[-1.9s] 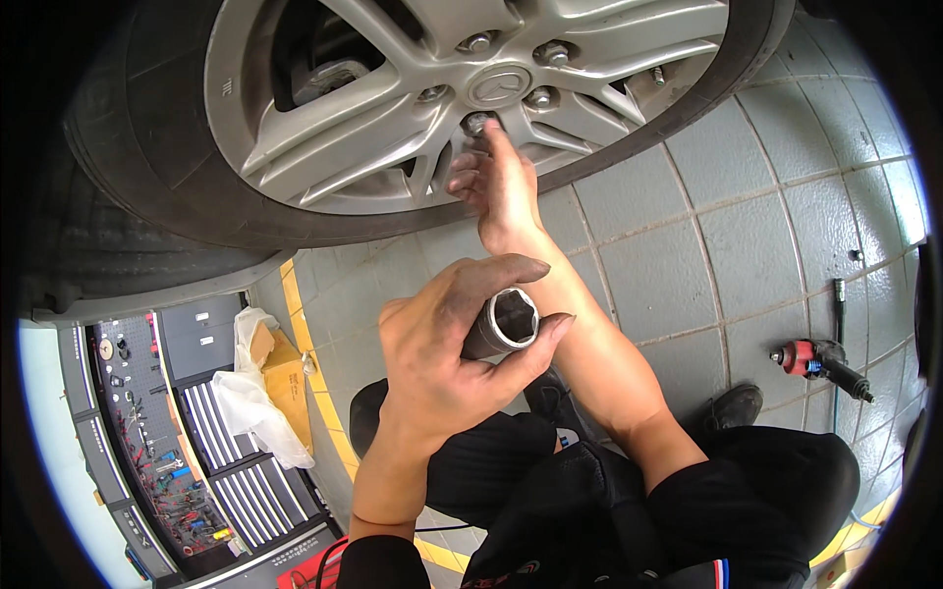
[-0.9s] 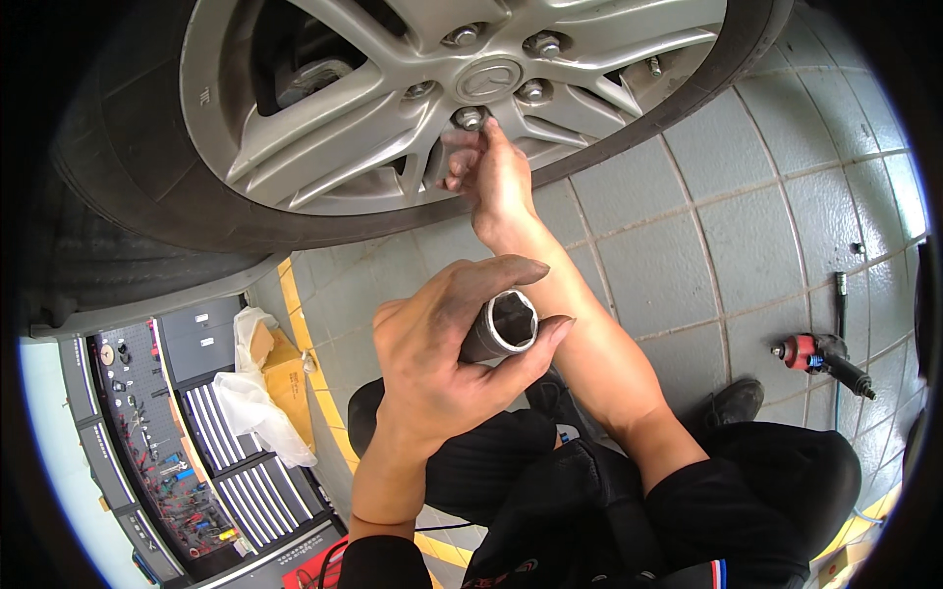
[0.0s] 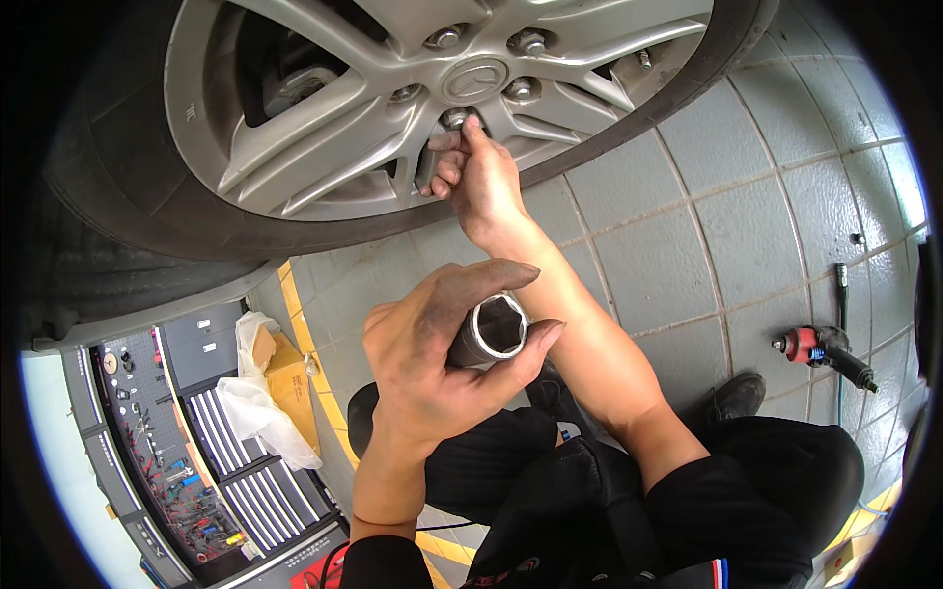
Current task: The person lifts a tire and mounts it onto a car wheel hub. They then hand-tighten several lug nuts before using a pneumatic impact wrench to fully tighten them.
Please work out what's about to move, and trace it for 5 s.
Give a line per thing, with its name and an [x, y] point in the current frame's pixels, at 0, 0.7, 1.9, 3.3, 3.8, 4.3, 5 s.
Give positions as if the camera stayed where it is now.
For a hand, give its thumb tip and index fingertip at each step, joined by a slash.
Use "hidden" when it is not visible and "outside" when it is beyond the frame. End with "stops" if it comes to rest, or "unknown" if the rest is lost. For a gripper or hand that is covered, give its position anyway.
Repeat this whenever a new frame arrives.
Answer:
dark deep impact socket: [488, 331] [488, 337] [507, 321] [514, 344] [443, 382] [453, 373] [477, 354]
chrome lug nut: [457, 119] [455, 119] [482, 108] [459, 118] stops
chrome lug nut: hidden hidden hidden [568, 94] [411, 98] stops
left hand: [540, 324]/[506, 272] [542, 330]/[510, 275] [557, 323]/[522, 265] [565, 336]/[533, 288] [502, 371]/[458, 329] [511, 361]/[473, 319] [528, 349]/[497, 298]
right hand: [475, 117]/[436, 150] [476, 124]/[440, 143] [488, 104]/[460, 132] [574, 97]/[570, 91] [403, 117]/[432, 96] [407, 117]/[438, 105] [404, 107]/[435, 109]

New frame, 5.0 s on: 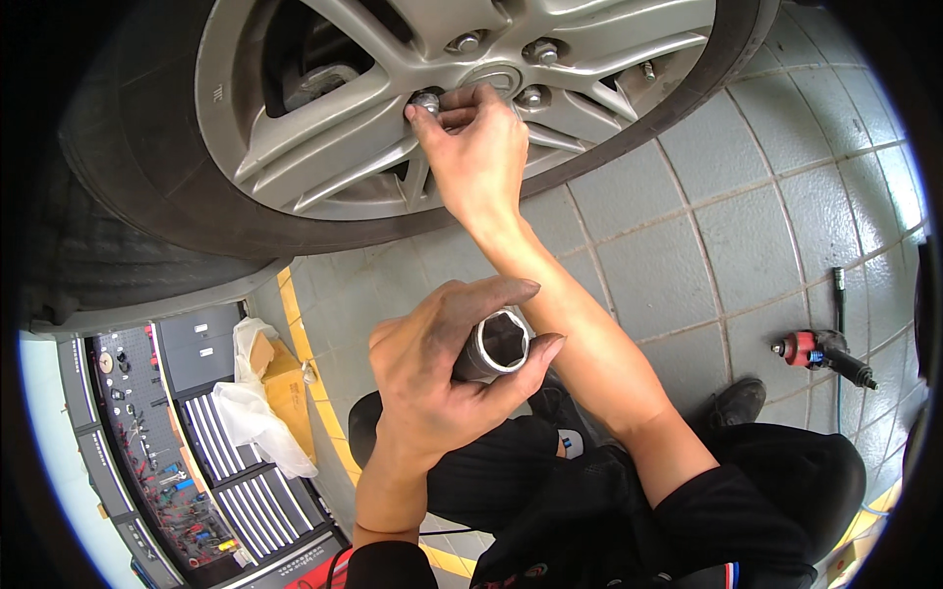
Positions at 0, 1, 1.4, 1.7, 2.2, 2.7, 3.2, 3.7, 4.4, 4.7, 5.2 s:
dark deep impact socket: [494, 346] [495, 269] [488, 269] [487, 266] [488, 264] [489, 264] [480, 268] [421, 278] [427, 280] [485, 280] [482, 278]
chrome lug nut: [426, 105] [424, 103] [424, 110] [421, 105] [426, 104] [426, 102] [418, 105] [418, 108] [428, 101] [441, 90] [423, 100]
left hand: [543, 342]/[515, 290] [542, 255]/[510, 217] [538, 255]/[509, 218] [544, 254]/[509, 214] [543, 254]/[511, 211] [535, 255]/[509, 215] [537, 257]/[505, 218] [500, 252]/[468, 217] [518, 258]/[476, 223] [542, 271]/[509, 226] [529, 267]/[510, 227]
right hand: [420, 109]/[448, 113] [450, 92]/[405, 130] [442, 91]/[406, 130] [437, 96]/[402, 139] [446, 93]/[400, 136] [439, 94]/[402, 134] [441, 96]/[398, 143] [427, 104]/[377, 145] [418, 101]/[391, 136] [417, 93]/[392, 136] [424, 97]/[391, 133]

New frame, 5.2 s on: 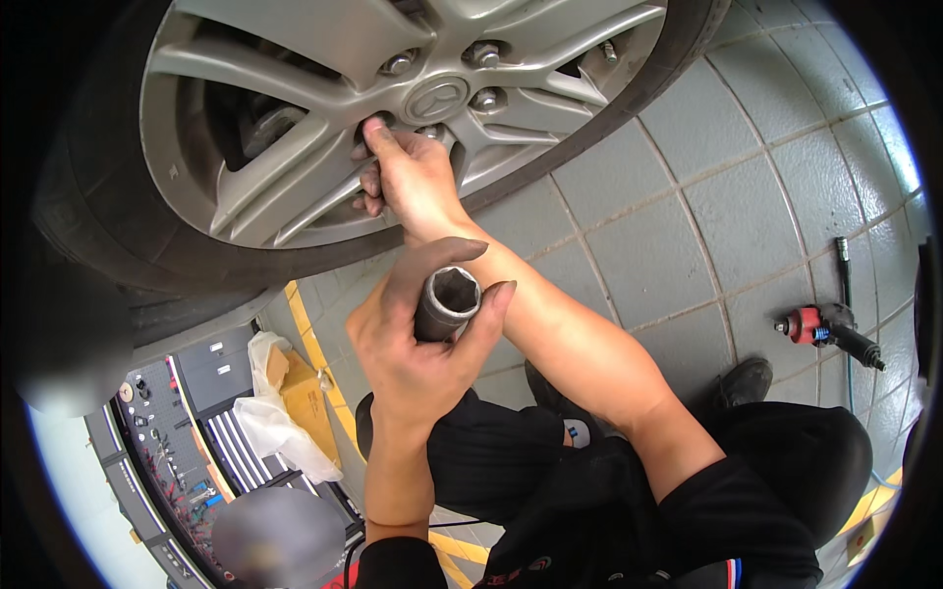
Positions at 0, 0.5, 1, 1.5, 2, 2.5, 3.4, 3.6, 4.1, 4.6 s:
dark deep impact socket: [446, 303] [632, 301] [713, 282] [737, 291] [722, 295] stops
blue air hose with metal coupler: [843, 255] [843, 255] [838, 251] [897, 370] [892, 375] [889, 375] [882, 367] [886, 352] [888, 376] [874, 403]
left hand: [492, 287]/[466, 251] [638, 303]/[636, 283] [707, 290]/[719, 269] [738, 307]/[744, 278] [794, 340]/[810, 309] [797, 341]/[813, 311] [804, 348]/[815, 313] [805, 346]/[815, 309] [794, 347]/[802, 297] [729, 311]/[731, 284]
right hand: [381, 120]/[355, 159] [608, 227]/[644, 223] [835, 268]/[847, 261] [899, 378]/[902, 377] [896, 388]/[902, 398] [893, 379]/[901, 381] [878, 377]/[890, 373] [874, 349]/[893, 354] [861, 388]/[879, 378] [839, 377]/[847, 375]

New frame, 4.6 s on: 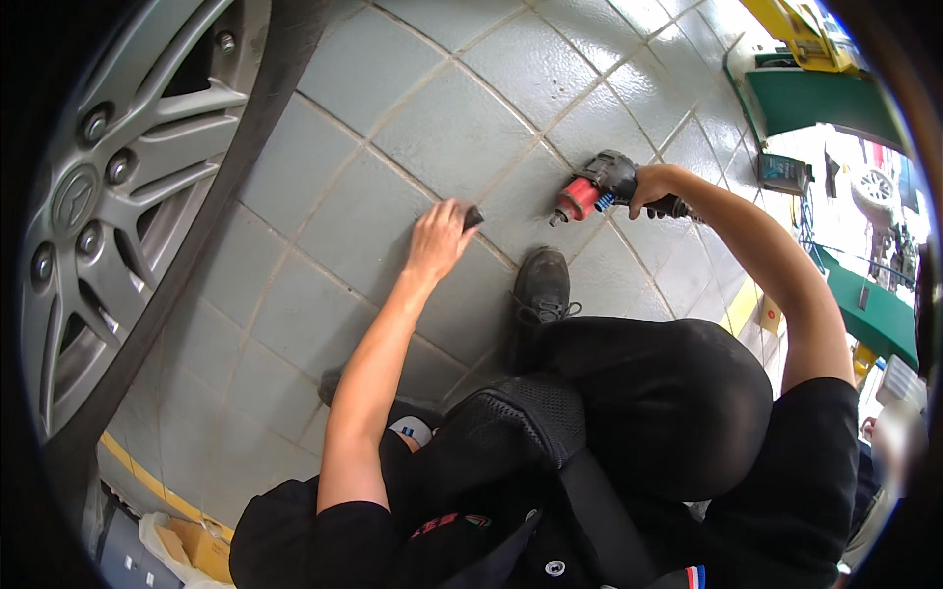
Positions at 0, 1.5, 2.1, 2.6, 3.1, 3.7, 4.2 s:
dark deep impact socket: [461, 222] [342, 193] [273, 235] [163, 379] [167, 422] [124, 336] [181, 231]
red and grey pneumatic impact wrench: [598, 186] [482, 146] [468, 93] [532, 181] [556, 289] [529, 313] [465, 309]
blue air hose with metal coupler: [695, 215] [618, 306] [601, 274] [740, 245] [792, 309] [730, 309] [596, 129]
left hand: [477, 229]/[465, 204] [268, 176]/[313, 189] [192, 243]/[247, 246] [66, 416]/[137, 433] [53, 405]/[94, 398] [51, 320]/[101, 238] [125, 185]/[176, 176]
right hand: [638, 216]/[647, 210] [537, 234]/[544, 213] [533, 193]/[543, 149] [531, 270]/[521, 204] [485, 311]/[451, 251] [501, 310]/[478, 244] [493, 254]/[445, 205]

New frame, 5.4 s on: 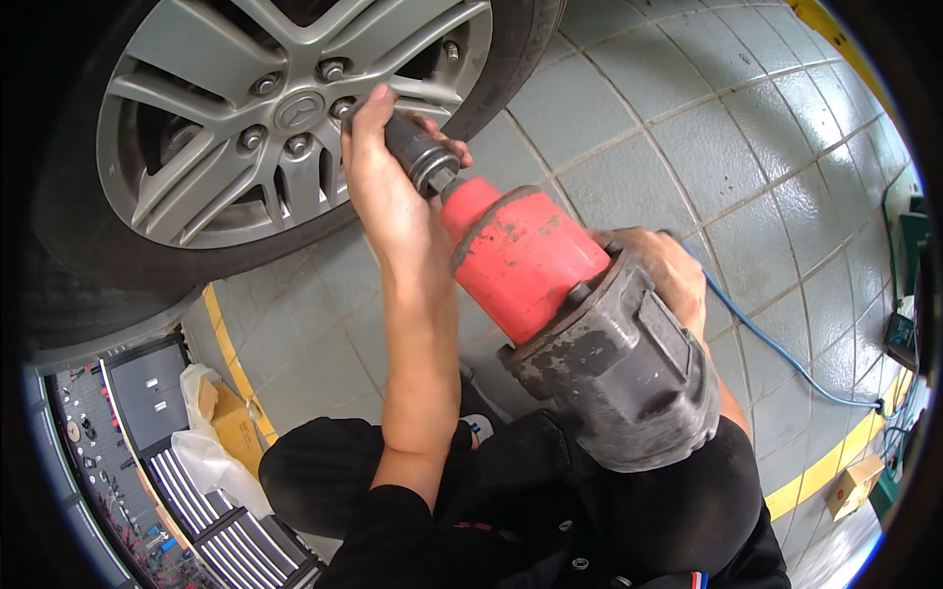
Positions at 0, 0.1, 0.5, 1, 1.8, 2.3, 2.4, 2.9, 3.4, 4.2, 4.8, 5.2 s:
dark deep impact socket: [413, 146] [421, 137] [424, 127] [443, 131] [388, 115] [363, 124] [367, 122] [368, 114] [361, 114] [368, 131] [300, 130] [266, 151]
red and grey pneumatic impact wrench: [578, 321] [573, 318] [583, 316] [584, 313] [508, 231] [436, 228] [433, 225] [429, 212] [428, 210] [457, 258] [393, 249] [347, 255]
blue air hose with metal coupler: [681, 246] [690, 231] [696, 242] [703, 240] [635, 180] [526, 201] [526, 198] [538, 185] [558, 144] [555, 205] [515, 197] [471, 192]
left hand: [380, 89]/[397, 98] [382, 78]/[405, 82] [406, 61]/[415, 61] [428, 78]/[421, 78] [362, 130]/[407, 108] [344, 136]/[371, 128] [343, 133]/[375, 120] [342, 127]/[393, 115] [361, 133]/[398, 112] [341, 145]/[392, 138] [277, 150]/[314, 128] [254, 171]/[278, 147]
right hand: [595, 295]/[589, 234] [597, 293]/[596, 231] [603, 297]/[604, 230] [609, 293]/[611, 229] [546, 236]/[518, 148] [474, 220]/[461, 176] [473, 214]/[459, 172] [479, 202]/[477, 180] [486, 184]/[483, 170] [505, 235]/[501, 203] [449, 225]/[442, 190] [408, 232]/[396, 197]

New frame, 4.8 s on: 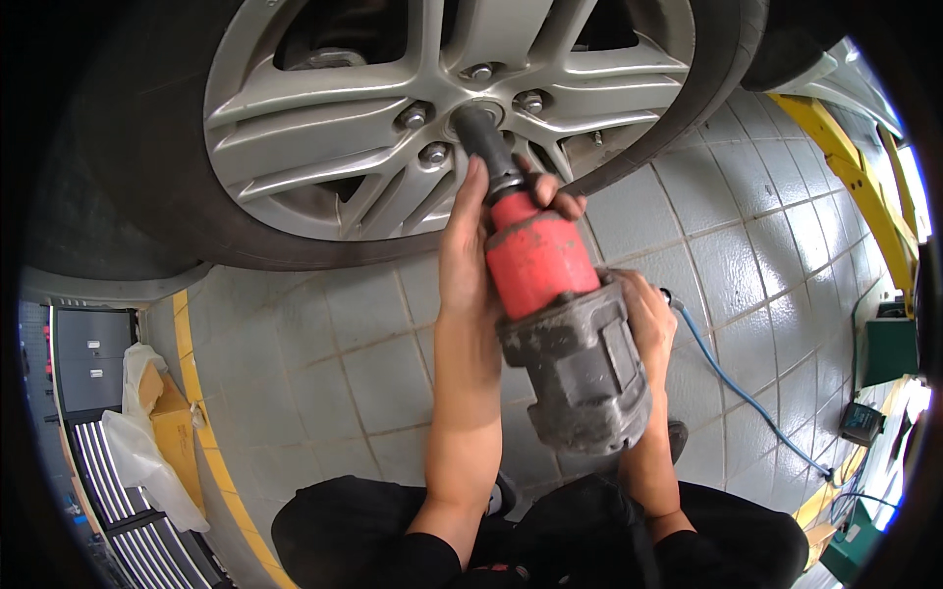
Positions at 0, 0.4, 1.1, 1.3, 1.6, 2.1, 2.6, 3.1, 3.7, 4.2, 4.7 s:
dark deep impact socket: [488, 147] [433, 147] [420, 139] [420, 135] [424, 136] [527, 173] [548, 127] [539, 120] [541, 123] [464, 196] [441, 177]
red and grey pneumatic impact wrench: [561, 317] [506, 308] [471, 293] [477, 288] [480, 283] [589, 329] [598, 266] [594, 251] [599, 244] [529, 322] [497, 306]
blue air hose with metal coupler: [669, 297] [649, 286] [673, 265] [672, 255] [683, 251] [673, 318] [696, 303] [745, 237] [715, 246] [647, 309] [644, 292]
left hand: [472, 156]/[532, 159] [406, 163]/[466, 153] [393, 165]/[459, 146] [403, 156]/[463, 138] [393, 146]/[458, 135] [503, 171]/[557, 183] [524, 130]/[578, 132] [532, 140]/[587, 149] [529, 116]/[579, 128] [442, 195]/[494, 210] [424, 190]/[471, 169]
right hand: [594, 304]/[598, 270] [562, 301]/[560, 264] [556, 289]/[555, 260] [558, 282]/[559, 256] [564, 274]/[558, 239] [611, 319]/[615, 280] [625, 281]/[633, 249] [654, 247]/[655, 228] [647, 249]/[643, 216] [572, 321]/[573, 286] [555, 302]/[548, 265]

